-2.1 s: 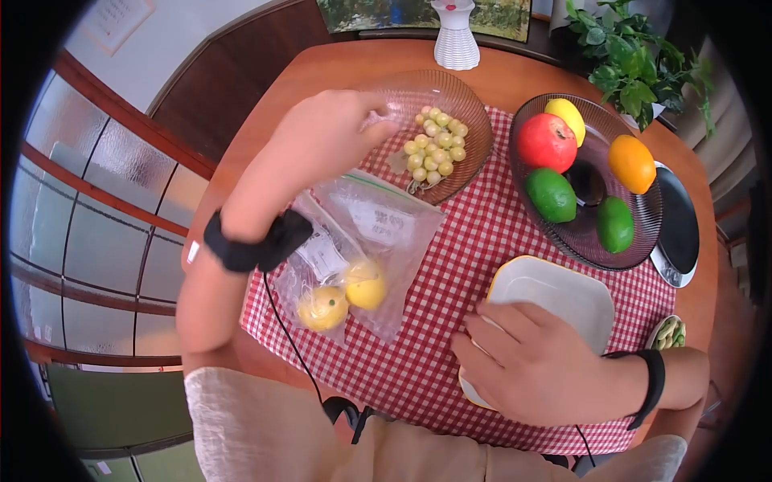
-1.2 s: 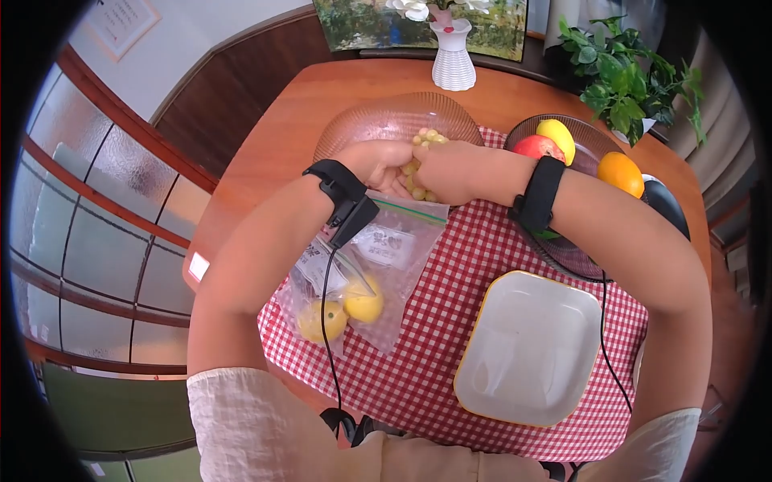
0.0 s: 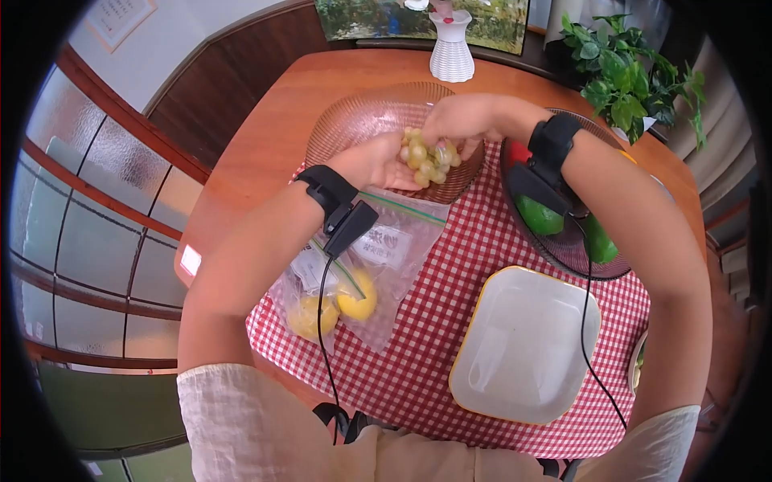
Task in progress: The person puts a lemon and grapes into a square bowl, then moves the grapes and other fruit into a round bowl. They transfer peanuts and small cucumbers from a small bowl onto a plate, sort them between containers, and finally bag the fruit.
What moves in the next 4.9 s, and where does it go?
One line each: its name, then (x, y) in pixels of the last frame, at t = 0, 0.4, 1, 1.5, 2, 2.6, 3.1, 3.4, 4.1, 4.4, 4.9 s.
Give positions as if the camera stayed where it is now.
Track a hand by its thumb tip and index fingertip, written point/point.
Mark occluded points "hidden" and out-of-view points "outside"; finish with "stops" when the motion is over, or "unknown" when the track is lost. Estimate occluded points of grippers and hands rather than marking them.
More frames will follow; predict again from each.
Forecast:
bunch of green grapes: (427, 158) (422, 154) (481, 163) (566, 347) (559, 326) (538, 356) (541, 343) (540, 343) (544, 344) stops
left hand: (413, 132)/(429, 159) (431, 122)/(444, 142) (448, 122)/(468, 127) (557, 322)/(560, 315) (541, 312)/(549, 290) (509, 335)/(538, 326) (514, 330)/(539, 304) (492, 341)/(520, 317) (514, 327)/(542, 312) (504, 343)/(540, 325) (520, 332)/(541, 324)
right hand: (427, 146)/(435, 156) (423, 133)/(419, 143) (522, 103)/(520, 117) (611, 371)/(617, 365) (560, 409)/(569, 396) (551, 388)/(559, 346) (560, 363)/(543, 328) (557, 364)/(560, 320) (559, 354)/(566, 323) (544, 364)/(557, 320) (548, 350)/(555, 327)

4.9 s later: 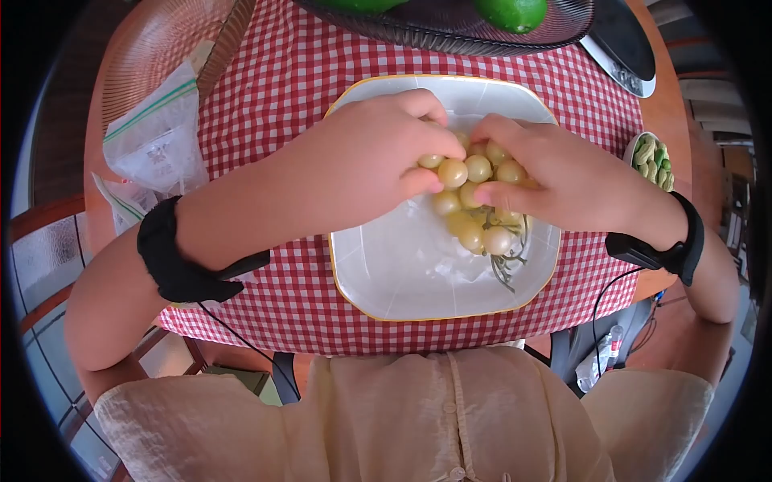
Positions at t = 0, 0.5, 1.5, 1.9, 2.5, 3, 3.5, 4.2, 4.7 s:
bunch of green grapes: (475, 189) (475, 206) (475, 204) (470, 207) (467, 202) (478, 202) (470, 200) (453, 183) (458, 179)
left hand: (417, 182)/(451, 157) (420, 171)/(443, 130) (422, 193)/(428, 164) (396, 204)/(434, 160) (415, 225)/(439, 150) (432, 201)/(459, 172) (429, 214)/(443, 194) (412, 188)/(394, 202) (458, 234)/(456, 280)
right hand: (479, 200)/(482, 156) (509, 213)/(531, 180) (514, 216)/(491, 155) (498, 264)/(481, 155) (514, 243)/(484, 169) (501, 220)/(501, 167) (537, 199)/(531, 179) (489, 233)/(496, 159) (495, 234)/(485, 152)

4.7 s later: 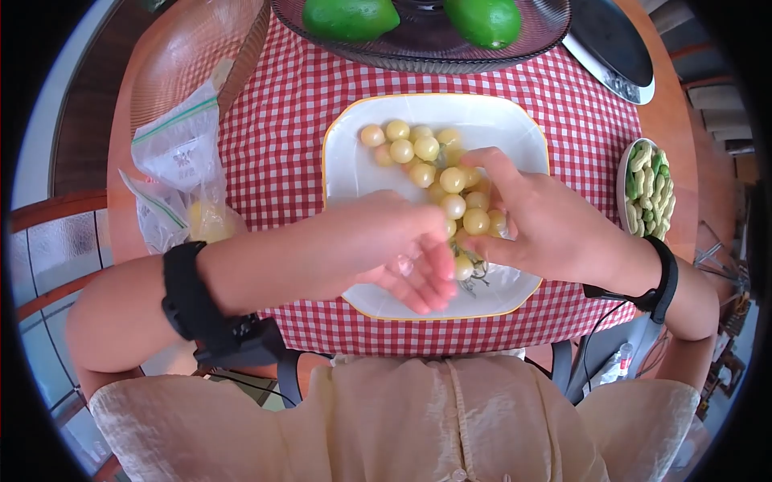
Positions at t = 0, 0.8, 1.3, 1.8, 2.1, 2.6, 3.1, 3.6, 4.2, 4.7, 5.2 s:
bunch of green grapes: (443, 188) (440, 195) (437, 195) (445, 205) (437, 197) (432, 194) (438, 199) (430, 209) (426, 208) (424, 209) (424, 216)
left hand: (439, 236)/(438, 280) (396, 196)/(385, 197) (443, 223)/(442, 275) (438, 189)/(444, 201) (433, 240)/(409, 209) (446, 250)/(406, 194) (437, 257)/(412, 201) (410, 268)/(387, 240) (391, 259)/(389, 238) (393, 252)/(429, 218) (385, 273)/(412, 242)
right hand: (479, 239)/(468, 162) (496, 239)/(467, 173) (480, 248)/(463, 175) (494, 231)/(472, 170) (488, 127)/(489, 130) (460, 147)/(492, 176) (473, 162)/(482, 171) (441, 156)/(483, 194) (464, 145)/(455, 143) (461, 135)/(479, 162) (372, 151)/(384, 186)

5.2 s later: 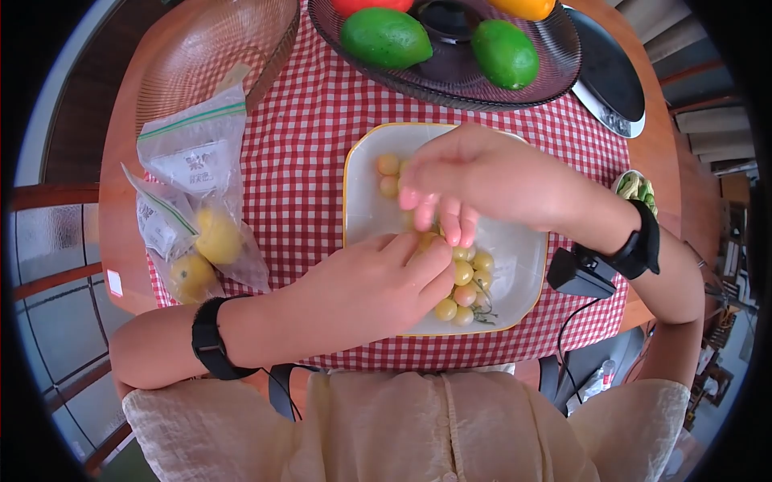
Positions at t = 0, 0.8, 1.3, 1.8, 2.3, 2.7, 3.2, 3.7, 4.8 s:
bunch of green grapes: (440, 239) (439, 232) (436, 235) (439, 235) (434, 234) (455, 226) (465, 216) (476, 220) (460, 220)
left hand: (401, 290)/(428, 262) (400, 289)/(430, 263) (399, 287)/(431, 260) (402, 291)/(435, 260) (398, 221)/(433, 191) (417, 203)/(442, 176) (427, 246)/(409, 242) (493, 188)/(499, 221) (507, 271)/(512, 292)
right hand: (408, 178)/(412, 210) (458, 164)/(471, 189) (403, 166)/(427, 206) (381, 171)/(391, 183) (438, 319)/(441, 213) (481, 299)/(452, 222) (487, 291)/(475, 202) (484, 289)/(483, 195) (500, 269)/(480, 209)

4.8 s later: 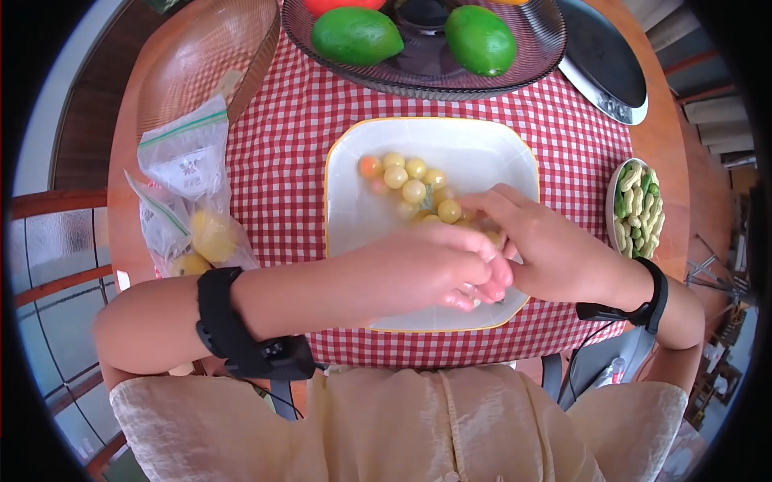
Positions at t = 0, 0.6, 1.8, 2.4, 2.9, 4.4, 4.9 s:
bunch of green grapes: (440, 214) (430, 223) (446, 233) stops
left hand: (486, 267)/(494, 289) (395, 194)/(389, 187) (432, 176)/(404, 175) (414, 174)/(399, 166) (422, 229)/(409, 163) (417, 218)/(416, 143) (430, 228)/(414, 153)
right hand: (485, 265)/(461, 202) (438, 178)/(453, 169) (441, 200)/(450, 178) (455, 204)/(453, 188) (443, 204)/(456, 188) (437, 219)/(436, 180) (444, 244)/(429, 172)

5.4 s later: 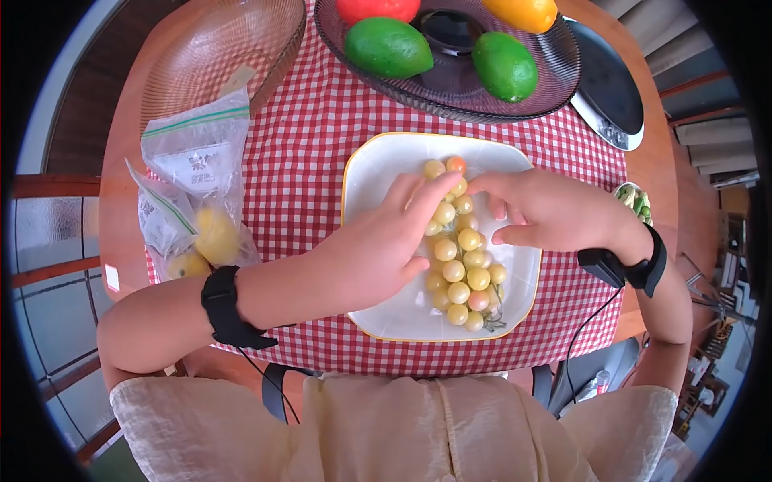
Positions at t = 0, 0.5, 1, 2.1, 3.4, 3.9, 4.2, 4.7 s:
bunch of green grapes: (458, 243) (461, 245) (461, 244) (456, 247) (440, 232) (436, 214) (436, 216) (447, 219)
left hand: (423, 260)/(455, 177) (432, 255)/(457, 175) (421, 238)/(458, 177) (429, 275)/(447, 177) (426, 287)/(424, 259) (434, 298)/(434, 236) (405, 264)/(417, 245) (408, 277)/(397, 270)
right hand: (502, 244)/(471, 193) (486, 242)/(477, 196) (490, 229)/(482, 208) (489, 255)/(486, 236) (470, 267)/(473, 224) (484, 242)/(464, 189) (480, 252)/(457, 190) (499, 241)/(473, 193)

